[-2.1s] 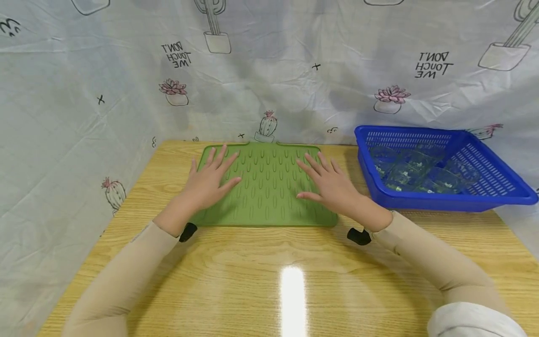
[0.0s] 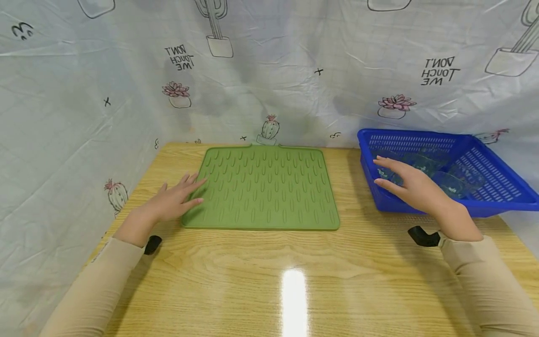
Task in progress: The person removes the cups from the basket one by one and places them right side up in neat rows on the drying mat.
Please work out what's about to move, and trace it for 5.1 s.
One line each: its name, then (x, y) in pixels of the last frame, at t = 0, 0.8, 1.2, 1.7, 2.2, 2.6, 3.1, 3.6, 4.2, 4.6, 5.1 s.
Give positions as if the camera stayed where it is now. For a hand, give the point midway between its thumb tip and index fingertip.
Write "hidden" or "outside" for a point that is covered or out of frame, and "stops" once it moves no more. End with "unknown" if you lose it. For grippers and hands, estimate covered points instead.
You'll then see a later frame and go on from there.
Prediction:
left hand: (201, 191) (194, 203) (195, 202) unknown
right hand: (374, 172) (399, 173) (403, 177) (405, 179) (405, 179) (402, 179) (401, 181) (400, 184) (400, 184) (401, 179) (406, 169)

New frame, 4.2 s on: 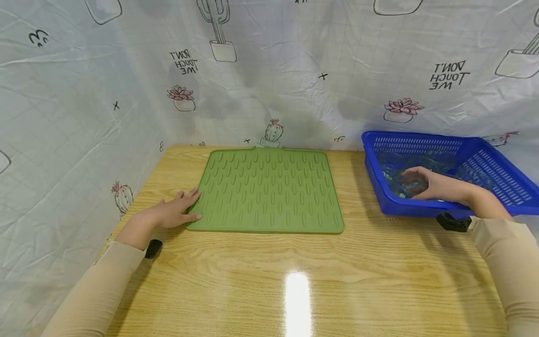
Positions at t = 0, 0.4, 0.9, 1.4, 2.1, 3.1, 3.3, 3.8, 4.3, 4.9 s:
clear glass cup: (412, 184) (412, 182) (414, 176) (418, 169) (414, 164) (381, 154) (370, 151) (345, 149) (325, 148) (307, 152)
right hand: (405, 187) (406, 182) (412, 172) (417, 164) (410, 153) (374, 145) (365, 143) (340, 141) (320, 141) (299, 145)

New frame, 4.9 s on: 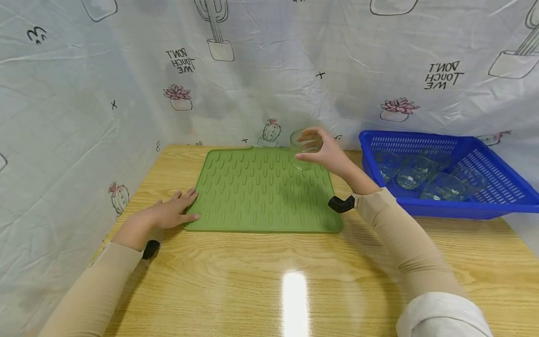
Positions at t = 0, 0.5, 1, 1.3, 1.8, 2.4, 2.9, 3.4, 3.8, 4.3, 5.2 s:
clear glass cup: (304, 151) (290, 156) (277, 160) (270, 164) (261, 169) (249, 172) (242, 170) (238, 167) stops
right hand: (296, 144) (282, 149) (268, 154) (262, 157) (252, 163) (241, 164) (233, 162) (231, 159) stops

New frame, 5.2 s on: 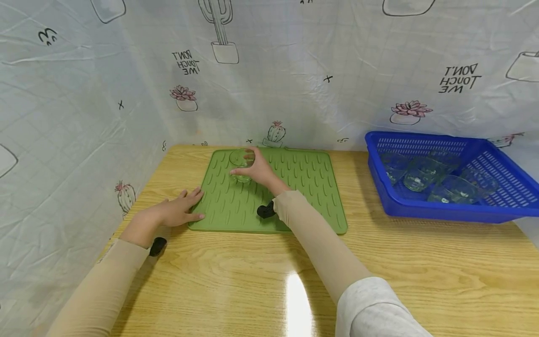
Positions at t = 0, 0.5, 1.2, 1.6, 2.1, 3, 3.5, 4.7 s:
right hand: (235, 159) (237, 159) (246, 158) (258, 155) (280, 161) (339, 164) (376, 159) (400, 137)

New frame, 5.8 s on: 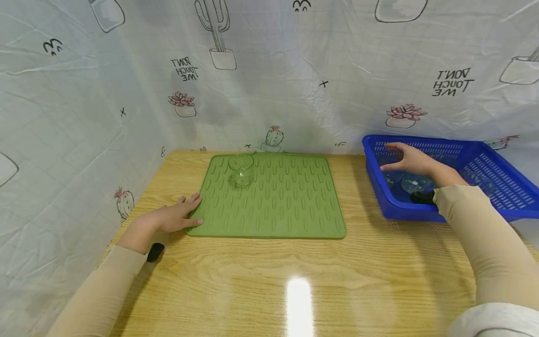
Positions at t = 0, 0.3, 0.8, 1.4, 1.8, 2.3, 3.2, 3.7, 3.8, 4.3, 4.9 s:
clear glass cup: (392, 171) (392, 171) (389, 170) (390, 165) (392, 160) (396, 154) (403, 142) (396, 140) (391, 140) (372, 141) (345, 144)
right hand: (382, 157) (382, 161) (382, 167) (383, 162) (386, 155) (392, 143) (399, 134) (391, 131) (386, 131) (365, 130) (339, 133)

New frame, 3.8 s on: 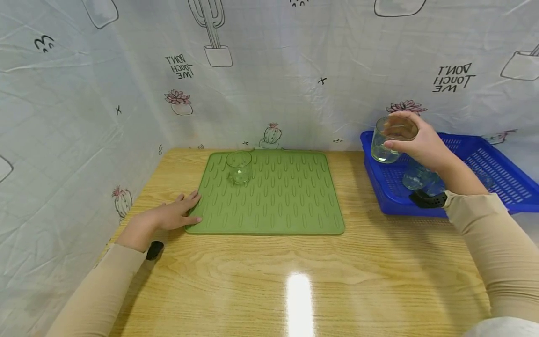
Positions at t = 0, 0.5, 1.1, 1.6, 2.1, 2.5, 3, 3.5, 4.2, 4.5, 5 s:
clear glass cup: (391, 139) (371, 141) (344, 143) (322, 149) (304, 156) (298, 160) (289, 165) (283, 166) stops
right hand: (385, 129) (364, 128) (337, 132) (316, 138) (295, 147) (289, 151) (281, 155) (275, 157) stops

